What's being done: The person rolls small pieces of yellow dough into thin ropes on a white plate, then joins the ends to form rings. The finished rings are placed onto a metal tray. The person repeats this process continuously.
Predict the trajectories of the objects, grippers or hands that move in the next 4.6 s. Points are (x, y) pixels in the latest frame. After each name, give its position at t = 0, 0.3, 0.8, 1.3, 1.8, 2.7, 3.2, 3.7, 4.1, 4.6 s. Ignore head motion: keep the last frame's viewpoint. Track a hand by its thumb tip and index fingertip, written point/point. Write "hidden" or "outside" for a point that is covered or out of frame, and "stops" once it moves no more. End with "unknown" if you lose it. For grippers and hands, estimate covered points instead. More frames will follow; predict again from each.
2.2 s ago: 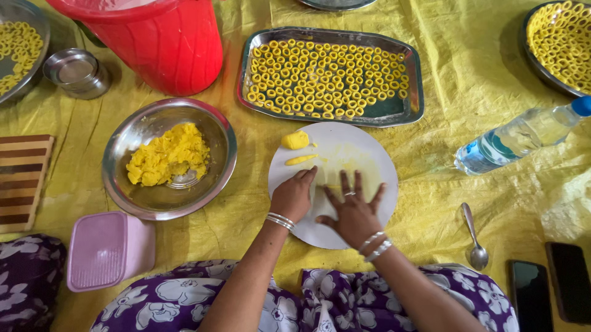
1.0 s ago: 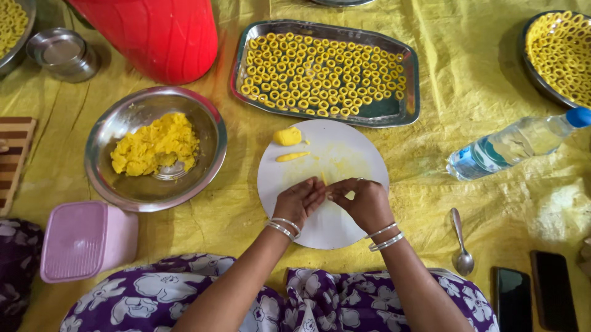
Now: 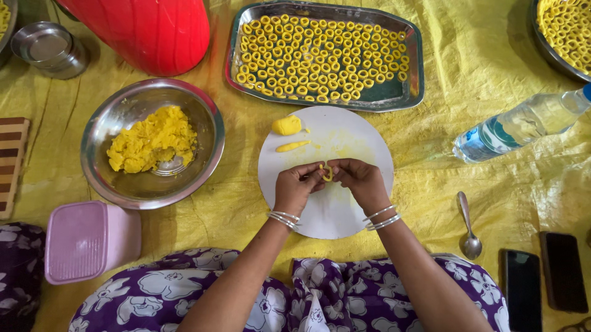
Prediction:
thin yellow dough piece: (328, 173) (326, 172) (329, 177) (326, 182) (326, 179) (355, 143) (388, 102) (386, 95) (400, 89) (397, 87)
left hand: (322, 172)/(324, 166) (320, 165)/(326, 167) (325, 172)/(327, 174) (322, 177)/(321, 161) (313, 166)/(318, 161) (303, 157)/(304, 144) (303, 157)/(308, 146) (301, 157)/(307, 148) (298, 157)/(304, 148) (276, 149)/(274, 137)
right hand: (335, 175)/(331, 166) (333, 174)/(334, 166) (331, 177)/(333, 154) (330, 184)/(327, 157) (331, 177)/(327, 168) (359, 149)/(362, 141) (392, 96)/(395, 96) (401, 95)/(400, 92) (398, 103)/(400, 95) (322, 145)/(319, 138)

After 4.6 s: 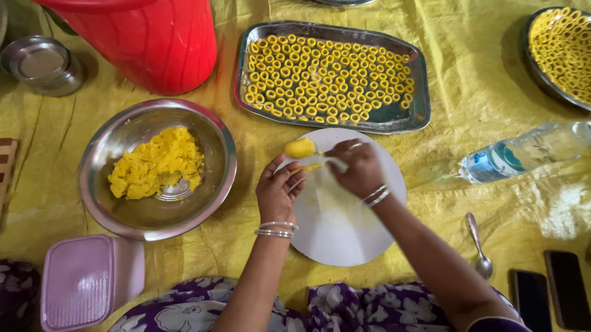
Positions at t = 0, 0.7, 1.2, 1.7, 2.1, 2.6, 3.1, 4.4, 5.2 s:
yellow dough rope: (308, 168) (328, 193) (324, 186) (330, 200) (321, 191) (320, 185) (322, 180) (328, 181) (331, 188)
left hand: (286, 171)/(282, 157) (293, 170)/(293, 159) (294, 169)/(298, 160) (297, 171)/(301, 163) (301, 173)/(306, 167) (311, 176)/(316, 171) (316, 179)/(319, 172) (320, 195)/(320, 173) (316, 194)/(319, 184)
right hand: (332, 165)/(329, 157) (327, 229)/(340, 193) (305, 234)/(327, 192) (315, 254)/(337, 207) (309, 223)/(328, 178) (308, 214)/(325, 171) (312, 211)/(329, 169) (321, 215)/(340, 175) (325, 222)/(344, 178)

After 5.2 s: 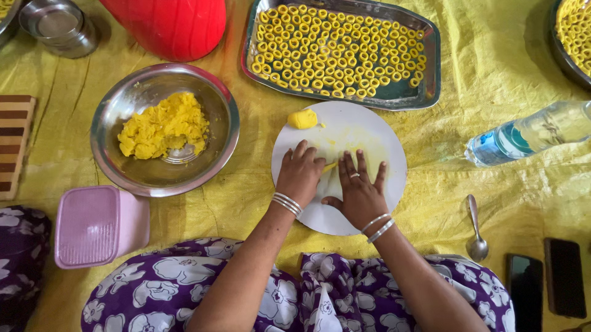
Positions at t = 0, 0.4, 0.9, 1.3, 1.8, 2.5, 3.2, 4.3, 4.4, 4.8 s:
yellow dough rope: (330, 166) (327, 166) (323, 175) (318, 167) (312, 157) (316, 152) (316, 163) (320, 171) (321, 164) (321, 174)
left hand: (315, 171)/(319, 162) (314, 168)/(314, 163) (311, 163)/(313, 152) (306, 163)/(309, 153) (307, 162)/(310, 154) (303, 160)/(303, 152) (306, 158)/(306, 150) (307, 160)/(309, 153) stops
right hand: (322, 199)/(344, 158) (318, 202)/(341, 163) (310, 207)/(337, 168) (301, 205)/(316, 162) (301, 197)/(319, 157) (309, 189)/(327, 151) (300, 206)/(321, 166) (310, 207)/(339, 166) (310, 198)/(339, 157) (308, 210)/(337, 169)

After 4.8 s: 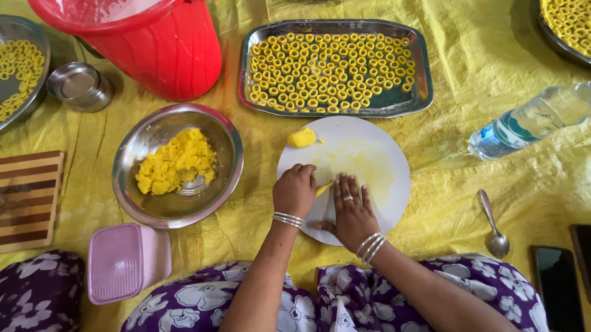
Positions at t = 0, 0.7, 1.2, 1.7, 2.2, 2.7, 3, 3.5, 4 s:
yellow dough rope: (325, 187) (327, 178) (330, 182) (334, 177) (332, 172) (326, 163) (330, 177) (332, 176) (333, 181)
left hand: (312, 177)/(313, 170) (310, 177)/(311, 170) (310, 177)/(311, 171) (310, 177)/(311, 171) (309, 177)/(310, 171) (315, 182)/(315, 157) (313, 178)/(314, 154) (313, 182)/(318, 169) (309, 185)/(319, 176)
right hand: (317, 225)/(340, 180) (324, 215)/(346, 173) (326, 220)/(350, 179) (328, 224)/(356, 182) (329, 209)/(355, 170) (319, 200)/(339, 162) (325, 214)/(348, 174) (327, 211)/(353, 172) (332, 212)/(354, 174)

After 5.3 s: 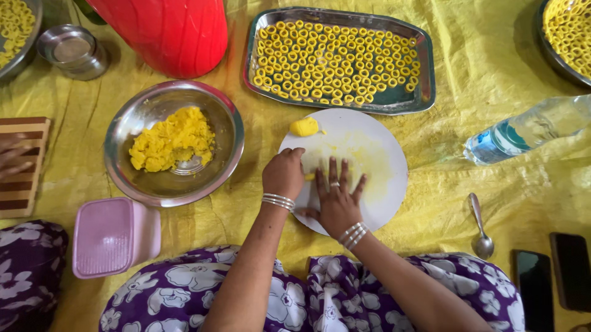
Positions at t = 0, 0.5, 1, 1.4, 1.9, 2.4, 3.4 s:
right hand: (301, 211)/(321, 168) (300, 206)/(321, 163) (304, 205)/(329, 161) (303, 208)/(328, 165) (305, 210)/(330, 167) (305, 204)/(331, 162) (314, 206)/(343, 167)

